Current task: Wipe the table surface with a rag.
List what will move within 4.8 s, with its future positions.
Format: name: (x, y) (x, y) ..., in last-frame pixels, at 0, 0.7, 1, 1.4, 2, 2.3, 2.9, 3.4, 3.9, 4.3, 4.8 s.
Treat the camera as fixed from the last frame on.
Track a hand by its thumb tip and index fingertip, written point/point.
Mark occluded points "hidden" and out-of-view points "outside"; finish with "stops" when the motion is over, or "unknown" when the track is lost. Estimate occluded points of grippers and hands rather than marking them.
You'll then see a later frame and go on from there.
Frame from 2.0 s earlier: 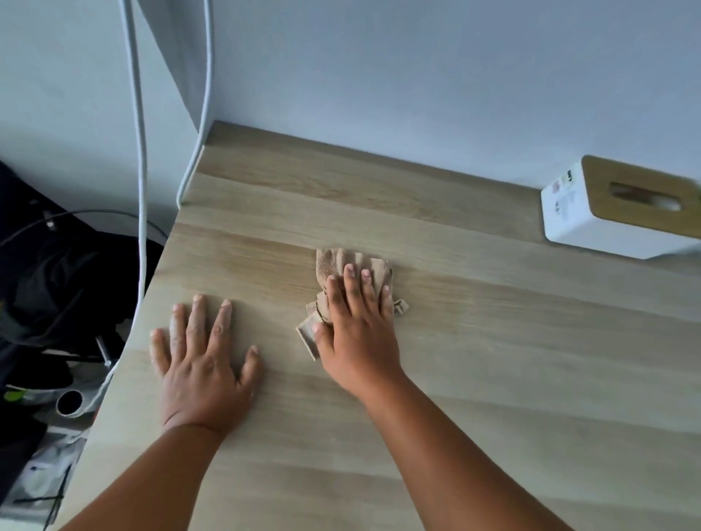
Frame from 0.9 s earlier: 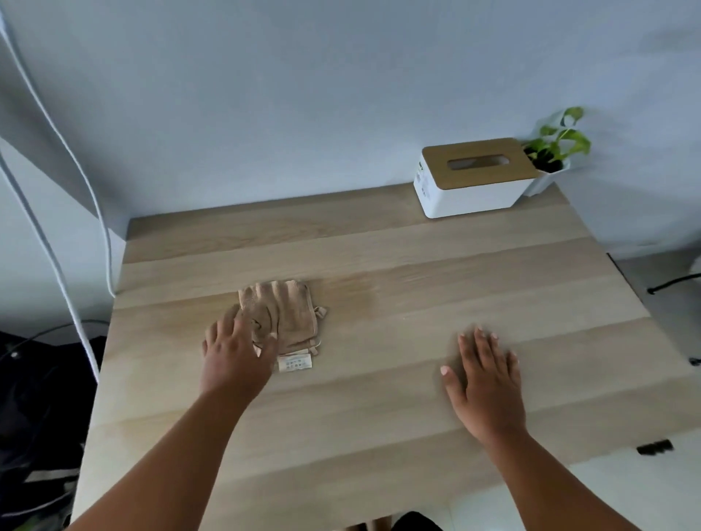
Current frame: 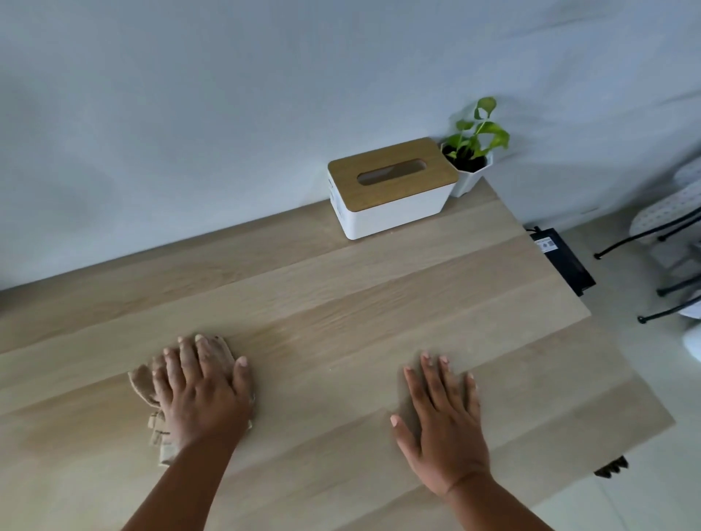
beige rag: (195, 392) (276, 403) (262, 338) (331, 368) (381, 425) (403, 425) (379, 368) (478, 280) (475, 375) (568, 358) (535, 410)
left hand: (238, 363)/(196, 347) (287, 410)/(278, 369) (308, 337)/(264, 308) (369, 377)/(346, 337) (359, 421)/(332, 379) (320, 401)/(292, 368) (319, 400)/(289, 368) (320, 399)/(289, 366) (326, 399)/(291, 368) (376, 424)/(335, 391) (461, 477)/(408, 425)
right hand: (396, 420)/(411, 368) (397, 421)/(411, 370) (394, 422)/(409, 368) (398, 426)/(407, 373) (396, 390)/(384, 365) (381, 443)/(363, 391) (358, 375)/(345, 338) (458, 275)/(464, 250) (467, 396)/(458, 351) (565, 358)/(565, 322) (549, 438)/(533, 386)

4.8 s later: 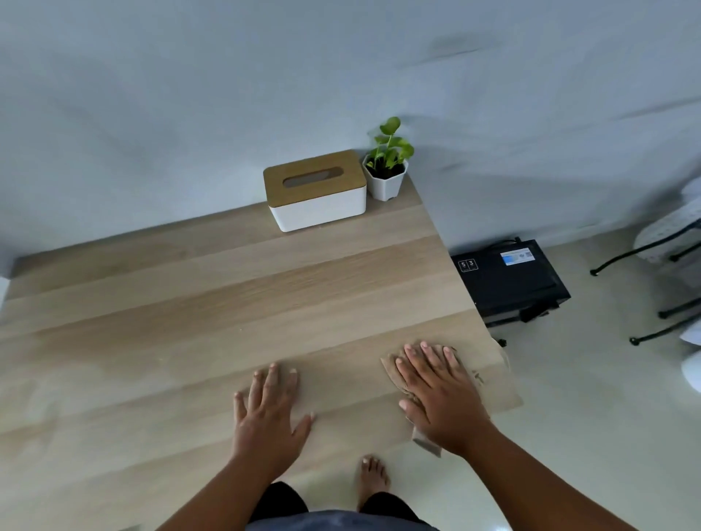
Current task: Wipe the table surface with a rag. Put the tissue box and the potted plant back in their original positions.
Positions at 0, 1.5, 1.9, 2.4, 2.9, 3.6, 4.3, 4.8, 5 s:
beige rag: (433, 392) (419, 351) stops
white tissue box with wooden lid: (315, 191) (315, 191) (315, 191) (316, 186) (289, 193) (185, 221) (168, 226) stops
left hand: (313, 416)/(292, 378) (287, 253)/(258, 234) (292, 204)/(264, 201) (303, 195)/(275, 183) (270, 212)/(241, 189) (160, 245)/(129, 222) (139, 246)/(111, 225) (136, 240)/(110, 217) (135, 237)/(111, 216)
right hand: (406, 402)/(403, 360) (339, 242)/(356, 224) (348, 201)/(376, 186) (333, 190)/(364, 171) (306, 200)/(337, 178) (195, 228)/(230, 202) (178, 235)/(209, 212) (178, 231)/(213, 207) (177, 231)/(214, 205)

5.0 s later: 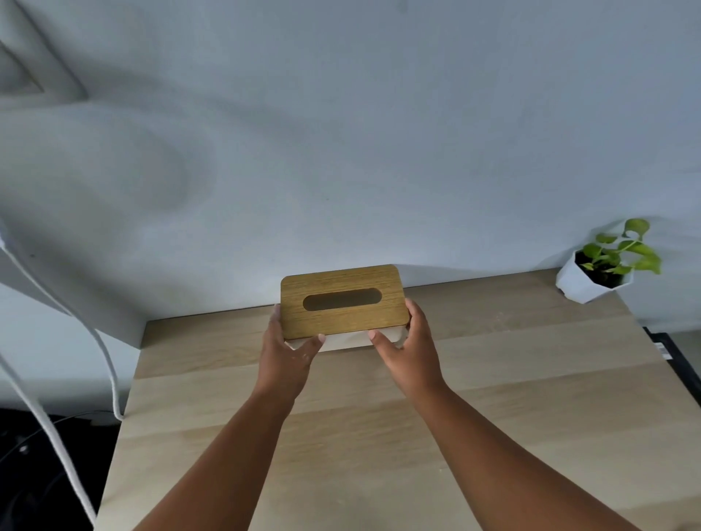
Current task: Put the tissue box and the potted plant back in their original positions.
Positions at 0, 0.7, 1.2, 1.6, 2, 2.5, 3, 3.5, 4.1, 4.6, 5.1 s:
beige rag: outside outside outside outside (604, 425) (512, 317) (543, 370) (472, 338) (521, 331) (483, 374) (599, 472)
left hand: (322, 333)/(291, 301) (387, 413)/(335, 378) (492, 495)/(455, 443) (483, 463)/(434, 412) (472, 456)/(429, 406) (469, 457)/(425, 405) (470, 457)/(425, 405) (472, 456)/(426, 405) stops
right hand: (372, 331)/(408, 298) (459, 408)/(480, 371) outside outside/(695, 527) (574, 424)/(570, 388) (485, 311)/(487, 291) (524, 370)/(516, 342) (451, 344)/(444, 318) (498, 323)/(503, 303) (471, 392)/(464, 360) (596, 492)/(584, 448)

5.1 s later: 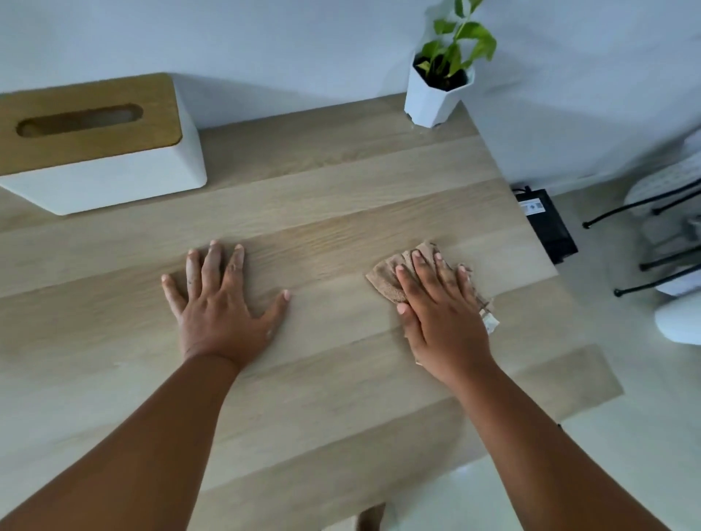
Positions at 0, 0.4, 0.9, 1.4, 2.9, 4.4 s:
beige rag: (429, 293) (501, 330) (545, 350) (550, 354) (550, 354) hidden
green plant in white pot: (440, 77) (440, 77) (440, 77) (440, 77) (442, 76) (258, 118)
left hand: (283, 288)/(235, 249) (283, 290)/(235, 252) (283, 291)/(234, 253) (282, 294)/(236, 255) (280, 285)/(230, 250) (263, 301)/(219, 260)
right hand: (407, 303)/(404, 268) (488, 342)/(487, 304) (532, 363)/(533, 324) (467, 334)/(489, 306) (411, 98)/(469, 75) (236, 153)/(280, 104)

